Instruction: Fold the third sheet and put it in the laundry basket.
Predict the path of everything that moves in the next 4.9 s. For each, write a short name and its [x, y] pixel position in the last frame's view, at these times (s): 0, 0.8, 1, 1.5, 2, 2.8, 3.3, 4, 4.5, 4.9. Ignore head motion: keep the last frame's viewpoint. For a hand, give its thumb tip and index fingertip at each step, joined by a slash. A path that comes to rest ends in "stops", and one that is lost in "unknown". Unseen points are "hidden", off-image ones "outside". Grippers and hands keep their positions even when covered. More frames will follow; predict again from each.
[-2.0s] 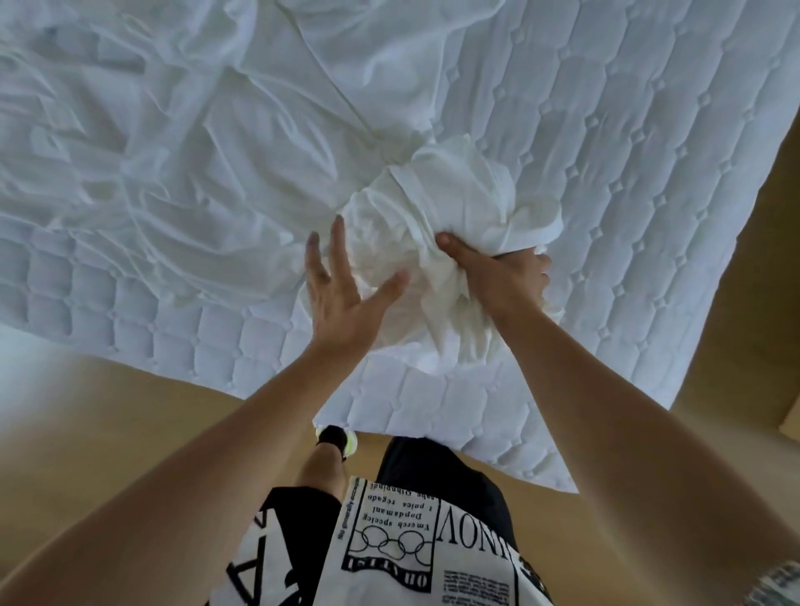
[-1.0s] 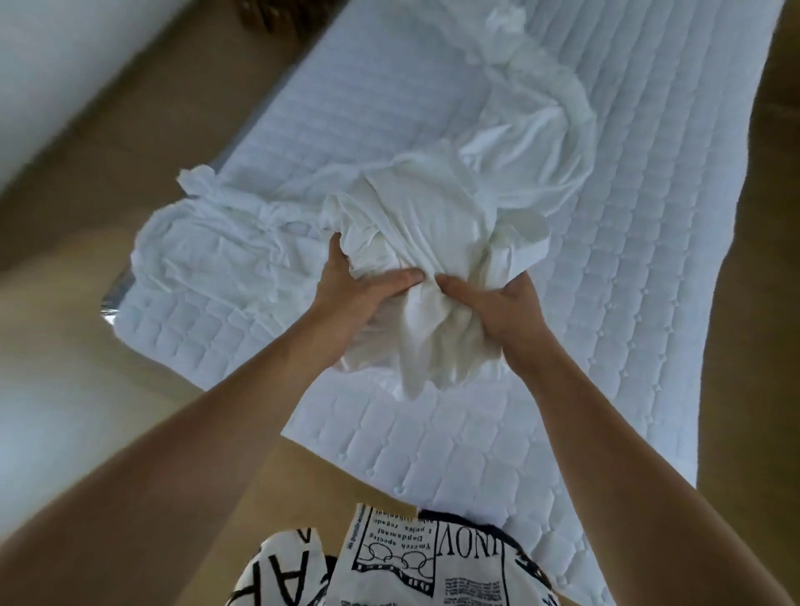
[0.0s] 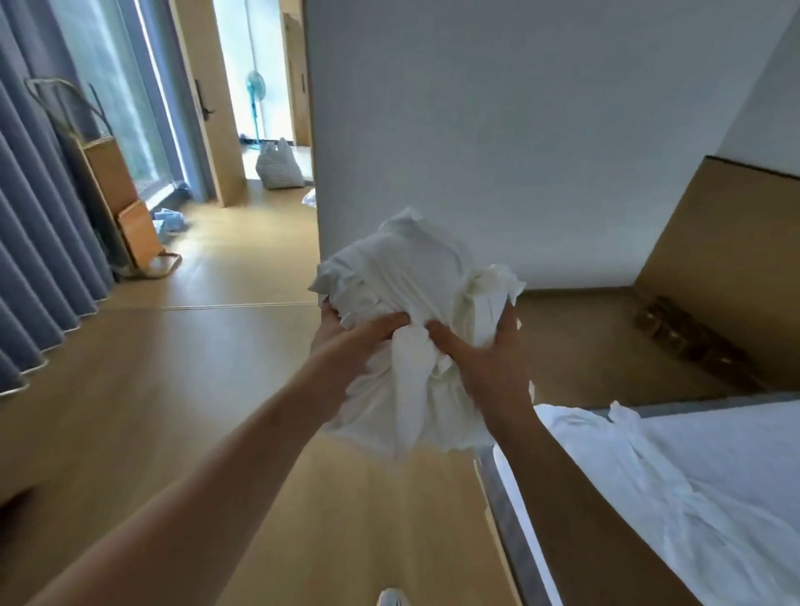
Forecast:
bundled white sheet: [419, 331] [253, 256] [241, 237] [248, 204] [244, 181] [249, 162] [249, 150] [262, 143] [264, 135] [271, 132]
left hand: [405, 320]/[361, 287] [232, 202]/[188, 193] [214, 186]/[179, 182] [227, 157]/[204, 152] [228, 138]/[208, 134] [234, 127]/[223, 124] [238, 119]/[227, 116] [252, 114]/[246, 113] [256, 106]/[249, 108] [261, 104]/[256, 105]
right hand: [420, 322]/[486, 288] [239, 210]/[274, 208] [219, 191]/[251, 188] [231, 159]/[254, 161] [232, 139]/[250, 144] [236, 126]/[249, 130] [239, 116]/[251, 119] [254, 113]/[262, 116] [257, 107]/[264, 110] [262, 104]/[270, 108]

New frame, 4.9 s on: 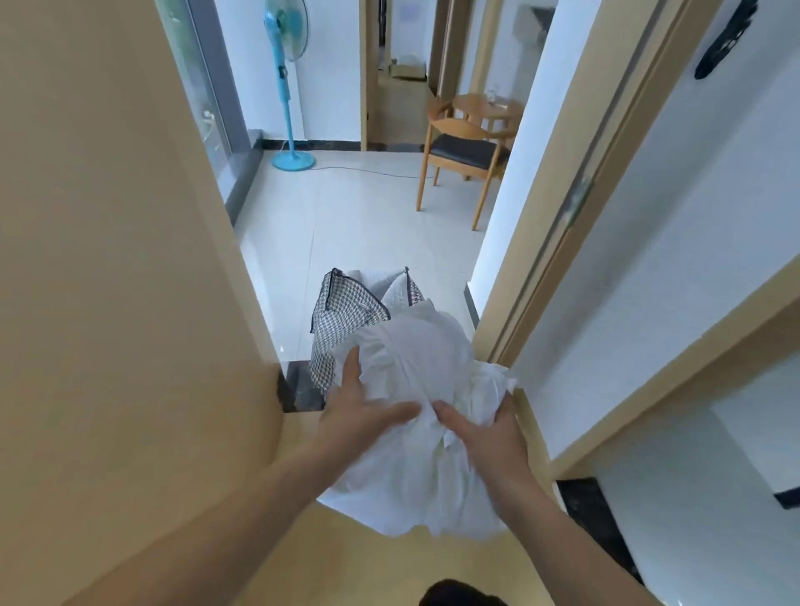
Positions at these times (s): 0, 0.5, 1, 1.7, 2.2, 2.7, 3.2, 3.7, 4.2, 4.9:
bundled white sheet: [419, 415] [359, 324] [367, 272] [361, 396] [347, 399] stops
houndstooth laundry bag: [356, 312] [356, 312] [356, 312] [356, 312] [365, 358] [362, 356] [379, 339] [395, 314] [381, 314] [359, 279]
left hand: [422, 405]/[363, 340] [373, 256]/[331, 239] [370, 222]/[349, 206] [362, 319]/[349, 312] [329, 328]/[322, 326] [316, 337]/[319, 339] [313, 305]/[314, 310] [301, 291]/[306, 295] [332, 302]/[324, 301] [389, 298]/[394, 287]
right hand: [435, 406]/[474, 382] [380, 254]/[401, 262] [373, 221]/[393, 233] [367, 321]/[392, 339] [384, 336]/[403, 337] [386, 333]/[405, 337] [437, 285]/[434, 289] [489, 286]/[489, 292] [465, 299]/[461, 300] [444, 336]/[465, 331]

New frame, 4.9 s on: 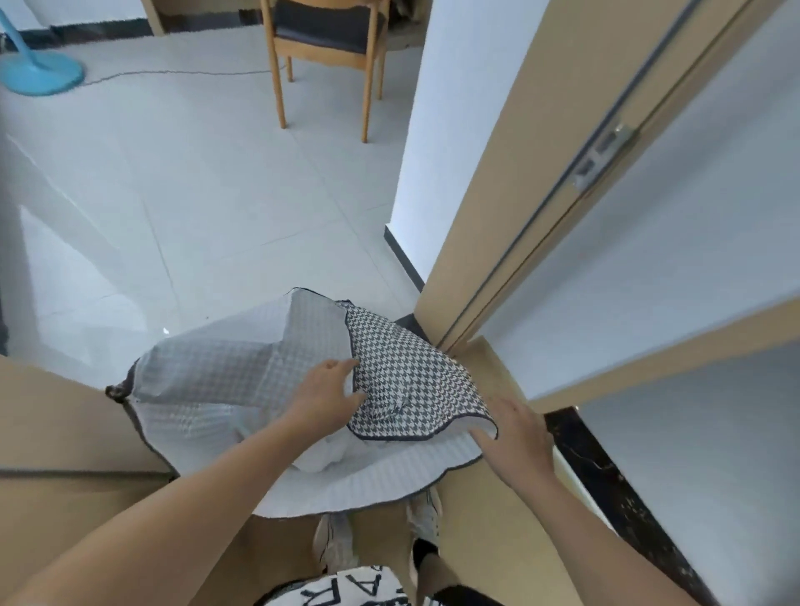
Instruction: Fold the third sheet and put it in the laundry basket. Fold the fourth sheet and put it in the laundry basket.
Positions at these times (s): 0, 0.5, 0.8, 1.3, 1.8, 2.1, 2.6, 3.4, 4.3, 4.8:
houndstooth laundry bag: [312, 400] [415, 463] [415, 463] hidden hidden hidden hidden hidden hidden hidden
left hand: [364, 391]/[356, 357] [625, 515]/[633, 455] outside outside unknown
right hand: [470, 427]/[485, 395] [715, 604]/[766, 572] outside unknown

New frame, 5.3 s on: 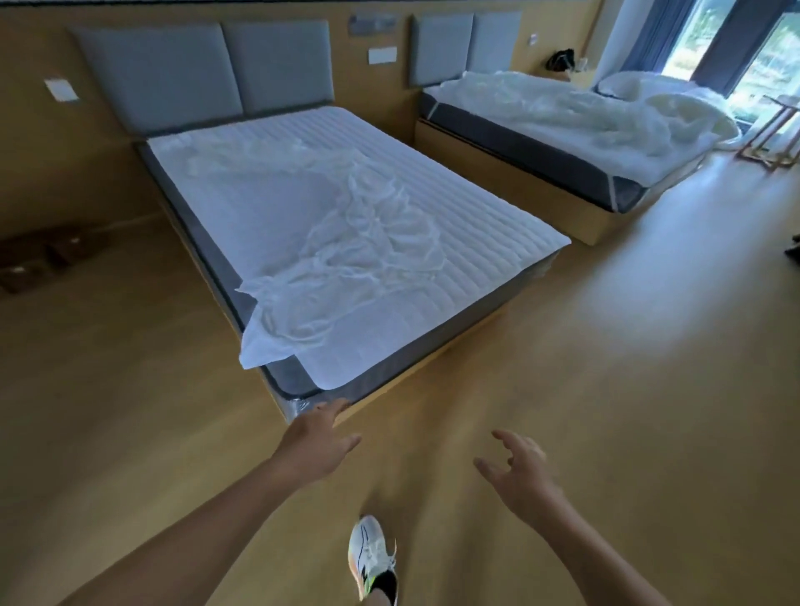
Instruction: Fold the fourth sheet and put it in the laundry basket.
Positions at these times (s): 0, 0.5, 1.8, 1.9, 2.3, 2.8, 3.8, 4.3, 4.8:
crumpled white sheet: [369, 231] [369, 231] [377, 231] [379, 226] [397, 204] [430, 200] [427, 169] [398, 185] [411, 229]
left hand: [360, 434]/[347, 399] [329, 307]/[313, 297] [413, 299]/[412, 300] [430, 293]/[428, 298] [428, 286]/[425, 288] [473, 268]/[473, 265] [472, 198]/[474, 210] [405, 224]/[390, 238] [442, 265]/[433, 283]
right hand: [472, 461]/[488, 433] [423, 301]/[429, 284] [380, 286]/[387, 299] [389, 287]/[394, 297] [453, 281]/[451, 285] [516, 283]/[505, 278] [492, 202]/[478, 204] [441, 192]/[442, 192] [455, 264]/[455, 269]

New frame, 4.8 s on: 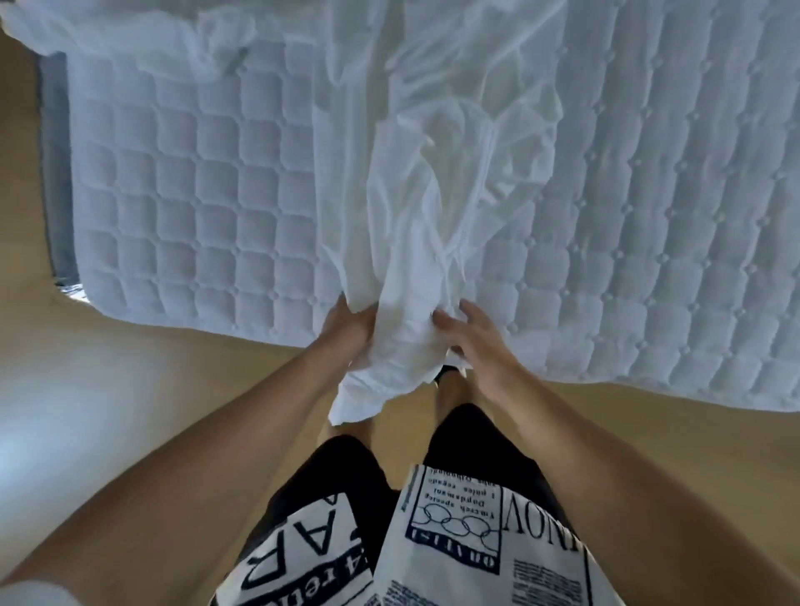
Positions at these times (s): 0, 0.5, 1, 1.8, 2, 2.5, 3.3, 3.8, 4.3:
crumpled white sheet: [425, 137] [450, 168] [375, 289] [425, 39] [421, 73] [428, 99] [385, 205] [422, 32] [434, 44]
left hand: [396, 295]/[379, 288] [418, 332]/[407, 323] [359, 504]/[360, 468] [355, 216]/[290, 208] [385, 220]/[353, 231] [407, 278]/[388, 283] [305, 303]/[310, 289] [352, 154]/[296, 159] [412, 149]/[384, 190]
right hand: [432, 312]/[441, 306] [442, 332]/[445, 325] [383, 492]/[396, 457] [465, 242]/[505, 233] [438, 240]/[465, 243] [453, 285]/[461, 286] [458, 374]/[451, 343] [510, 190]/[522, 212] [465, 161]/[463, 189]

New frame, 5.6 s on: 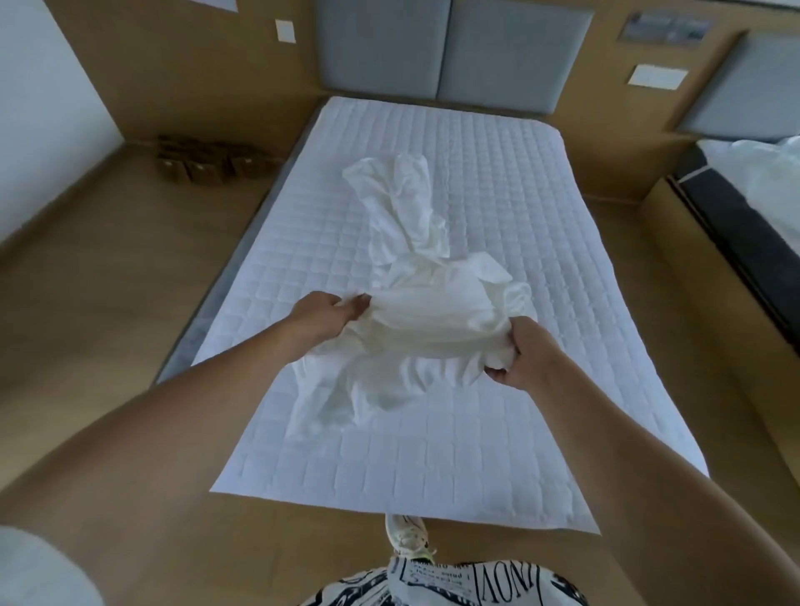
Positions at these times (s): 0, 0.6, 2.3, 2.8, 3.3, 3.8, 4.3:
crumpled white sheet: [419, 312] [427, 331] [406, 410] [401, 314] [394, 327] [406, 343] [412, 326]
left hand: [372, 294]/[350, 326] [432, 302]/[426, 296] [383, 449]/[370, 454] [396, 350]/[369, 323] [393, 334]/[363, 325] [407, 330]/[400, 354] [379, 295]/[379, 321]
right hand: [494, 323]/[489, 318] [399, 362]/[413, 346] [433, 468]/[427, 474] [423, 337]/[441, 327] [417, 361]/[443, 351] [424, 344]/[427, 363] [459, 308]/[454, 317]

